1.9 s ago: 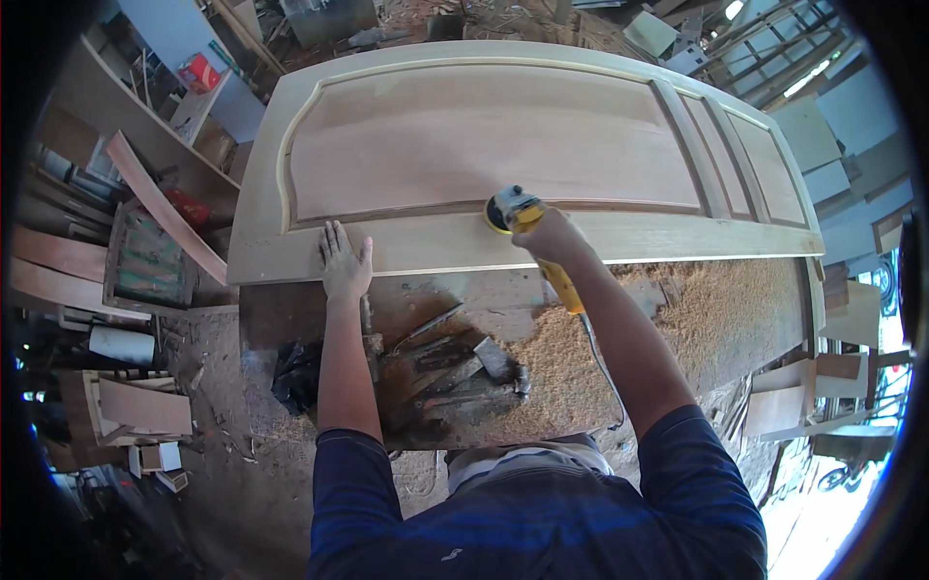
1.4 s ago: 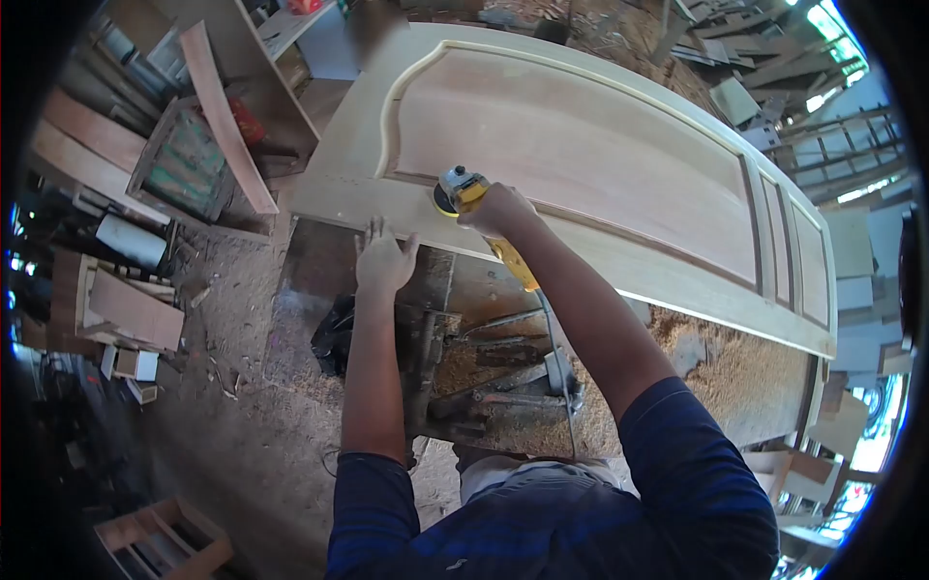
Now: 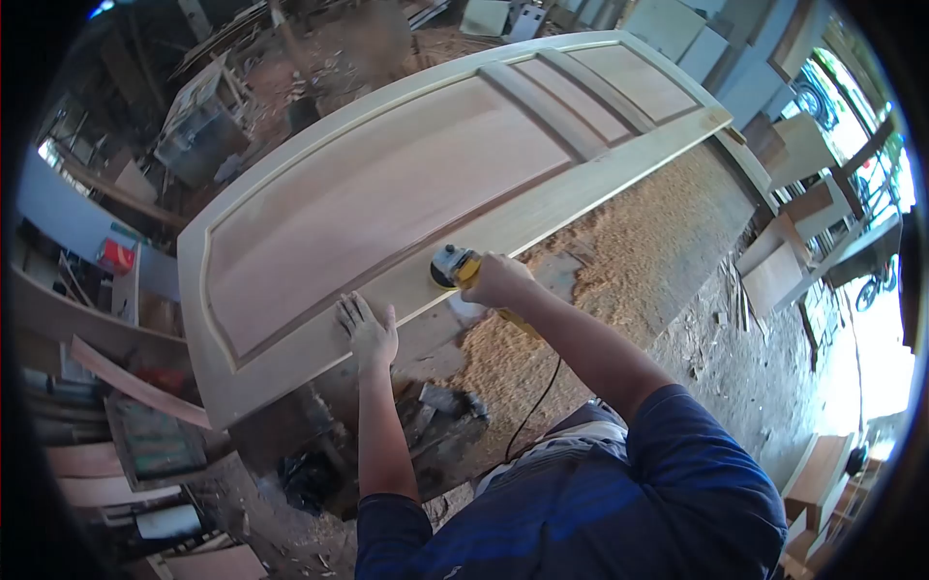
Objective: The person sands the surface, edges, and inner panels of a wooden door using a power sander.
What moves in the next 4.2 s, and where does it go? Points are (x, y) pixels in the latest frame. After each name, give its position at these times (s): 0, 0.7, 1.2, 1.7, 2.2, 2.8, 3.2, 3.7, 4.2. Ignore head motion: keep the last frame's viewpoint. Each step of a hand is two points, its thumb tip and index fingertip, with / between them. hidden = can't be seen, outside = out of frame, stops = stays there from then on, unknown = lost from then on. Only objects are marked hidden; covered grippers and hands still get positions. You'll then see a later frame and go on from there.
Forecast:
yellow corded power sander: (479, 281) (646, 200) (672, 178) (597, 223) (513, 234) (651, 180) (700, 155) (713, 150) (665, 178)
left hand: (389, 307)/(350, 294) (507, 238)/(463, 220) (505, 238)/(465, 218) (499, 254)/(486, 247) (469, 275)/(437, 262) (569, 221)/(530, 202) (690, 163)/(675, 169) (714, 128)/(712, 149) (661, 157)/(660, 174)
right hand: (467, 296)/(484, 276) (639, 198)/(644, 196) (662, 169)/(667, 172) (583, 228)/(590, 224) (506, 250)/(515, 235) (639, 175)/(646, 176) (694, 152)/(694, 154) (703, 146)/(704, 148) (661, 182)/(660, 180)

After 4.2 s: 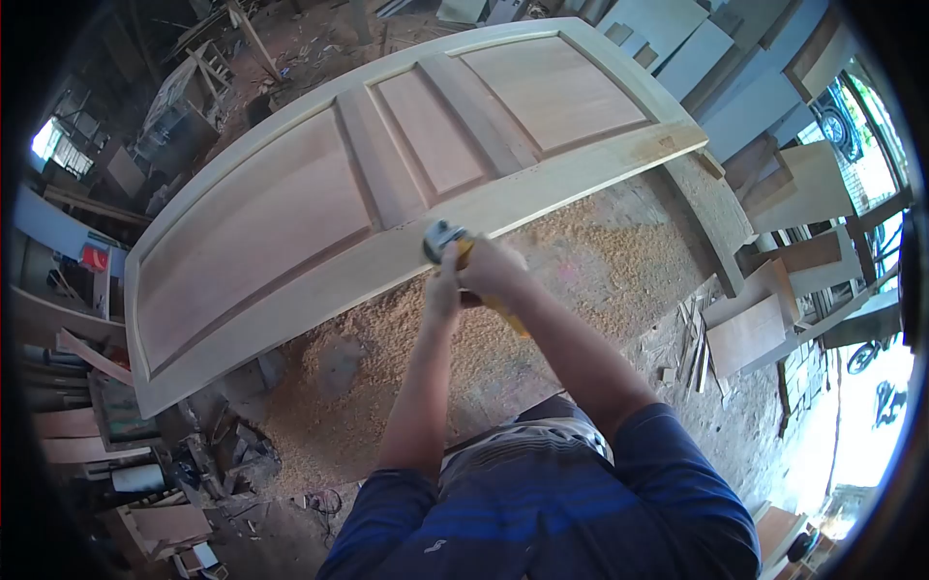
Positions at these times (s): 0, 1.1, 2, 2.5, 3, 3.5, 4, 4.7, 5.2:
yellow corded power sander: (472, 267) (551, 199) (560, 185) (557, 184) (548, 192) (630, 181) (680, 169) (559, 210) (627, 192)
left hand: (449, 242)/(471, 257) (533, 165)/(543, 185) (541, 151)/(552, 175) (541, 151)/(551, 174) (530, 160)/(540, 182) (619, 149)/(623, 171) (676, 140)/(672, 163) (536, 187)/(544, 197) (612, 162)/(614, 178)
right hand: (459, 273)/(473, 263) (541, 204)/(564, 194) (548, 190)/(569, 182) (549, 192)/(568, 179) (543, 200)/(561, 190) (630, 185)/(638, 183) (677, 170)/(682, 169) (565, 228)/(572, 204) (629, 199)/(638, 187)

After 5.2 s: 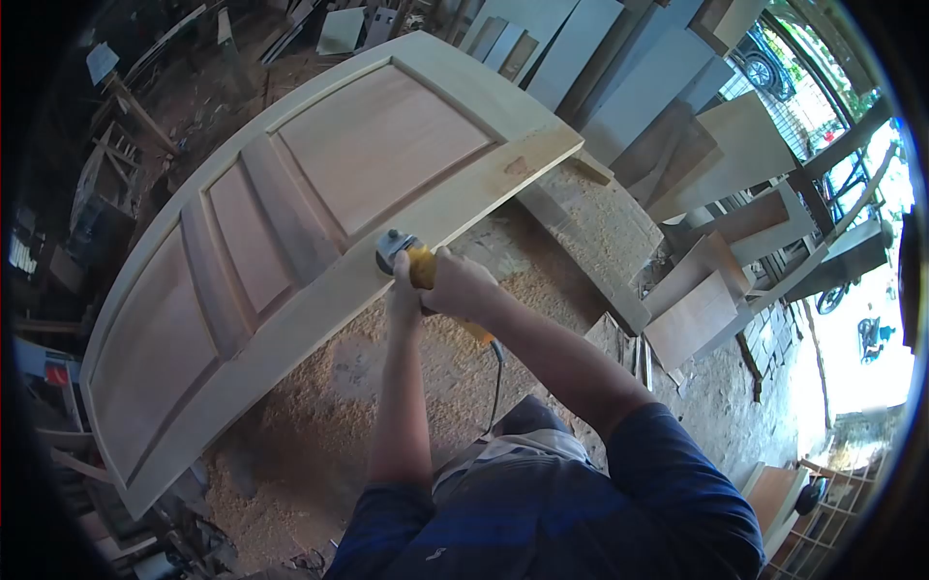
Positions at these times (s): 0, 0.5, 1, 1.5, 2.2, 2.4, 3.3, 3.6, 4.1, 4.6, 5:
yellow corded power sander: (430, 280) (566, 184) (614, 150) (600, 158) (424, 269) (346, 311) (493, 201) (560, 160) (601, 139) (583, 159) (491, 215)
left hand: (397, 251)/(422, 257) (550, 156)/(557, 178) (604, 122)/(608, 147) (590, 131)/(591, 156) (390, 247)/(416, 256) (311, 295)/(343, 297) (470, 173)/(489, 194) (544, 132)/(553, 155) (591, 112)/(595, 135) (572, 128)/(577, 153) (465, 186)/(486, 213)
right hand: (422, 297)/(445, 267) (568, 193)/(578, 183) (612, 153)/(618, 149) (595, 161)/(602, 156) (419, 289)/(437, 255) (341, 336)/(358, 298) (491, 214)/(509, 195) (559, 168)/(570, 158) (599, 144)/(608, 138) (575, 164)/(587, 156) (480, 227)/(500, 207)

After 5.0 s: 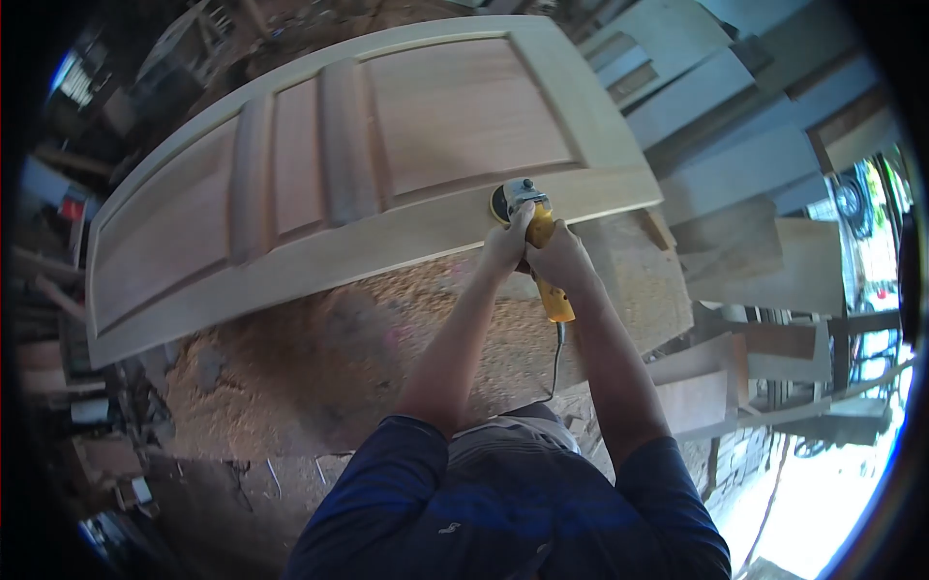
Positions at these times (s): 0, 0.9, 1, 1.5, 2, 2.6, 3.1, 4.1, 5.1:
yellow corded power sander: (540, 241) (421, 238) (457, 231) (606, 205) (656, 192) (654, 196) (667, 187) (433, 244) (378, 220)
left hand: (527, 202)/(536, 235) (395, 206)/(421, 224) (435, 196)/(458, 215) (601, 169)/(600, 196) (655, 160)/(651, 187) (649, 164)/(646, 189) (603, 205)/(580, 181) (406, 257)/(421, 265) (356, 208)/(389, 225)
right hand: (524, 249)/(553, 236) (403, 257)/(439, 233) (444, 249)/(476, 227) (600, 212)/(617, 204) (650, 198)/(661, 192) (653, 205)/(659, 197) (659, 185)/(661, 186) (418, 256)/(441, 241) (373, 230)/(390, 210)

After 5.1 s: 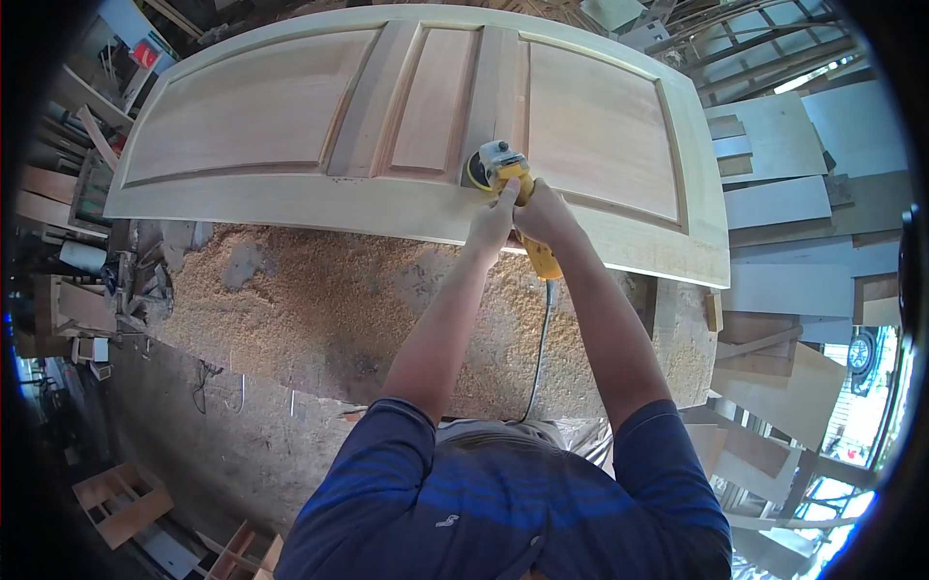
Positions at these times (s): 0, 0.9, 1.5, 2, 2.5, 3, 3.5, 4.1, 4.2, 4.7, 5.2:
yellow corded power sander: (518, 200) (458, 223) (373, 213) (389, 172) (365, 162) (356, 175) (353, 200) (511, 230) (520, 232) (510, 233) (533, 243)
left hand: (509, 180)/(524, 209) (447, 201)/(469, 232) (348, 186)/(382, 204) (366, 144)/(392, 168) (345, 138)/(371, 161) (337, 151)/(364, 172) (333, 175)/(363, 195) (507, 196)/(515, 229) (519, 197)/(526, 231) (506, 200)/(514, 232) (532, 208)/(539, 241)
right hand: (512, 208)/(528, 196) (450, 231)/(473, 223) (359, 228)/(387, 206) (368, 185)/(395, 172) (351, 175)/(375, 160) (345, 189)/(364, 176) (345, 221)/(368, 199) (495, 243)/(527, 232) (506, 244)/(537, 234) (494, 247)/(526, 236) (521, 257)/(551, 247)

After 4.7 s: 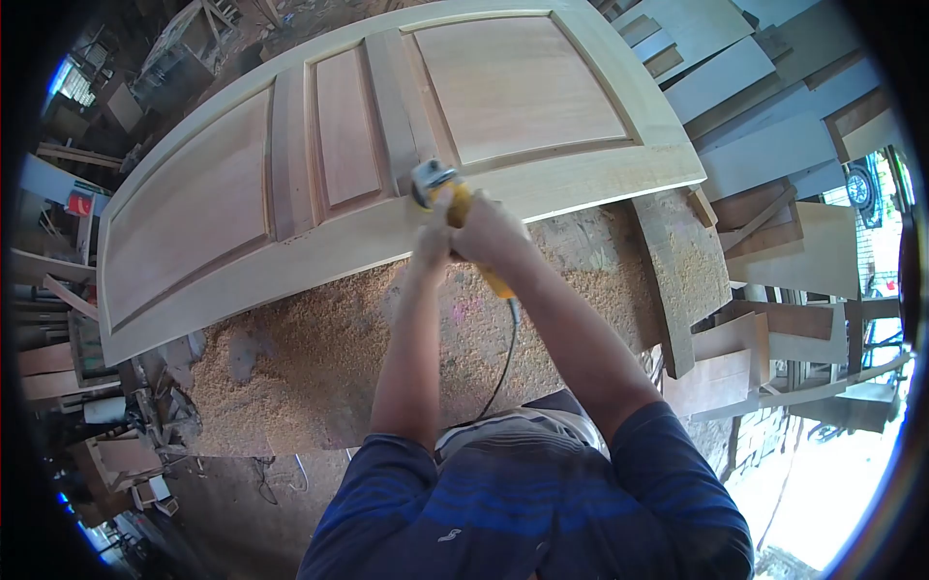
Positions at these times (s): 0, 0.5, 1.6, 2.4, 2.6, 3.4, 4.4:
yellow corded power sander: (462, 220) (488, 219) (622, 190) (698, 174) (674, 174) (721, 203) (479, 232)
left hand: (443, 191)/(467, 217) (471, 187)/(495, 214) (492, 200)/(463, 171) (500, 197)/(474, 165) (501, 200)/(475, 165) (499, 200)/(456, 165) (460, 228)/(486, 243)
right hand: (451, 240)/(478, 216) (480, 238)/(507, 215) (611, 195)/(630, 194) (687, 170)/(691, 177) (670, 174)/(678, 177) (714, 199)/(717, 205) (467, 249)/(495, 223)

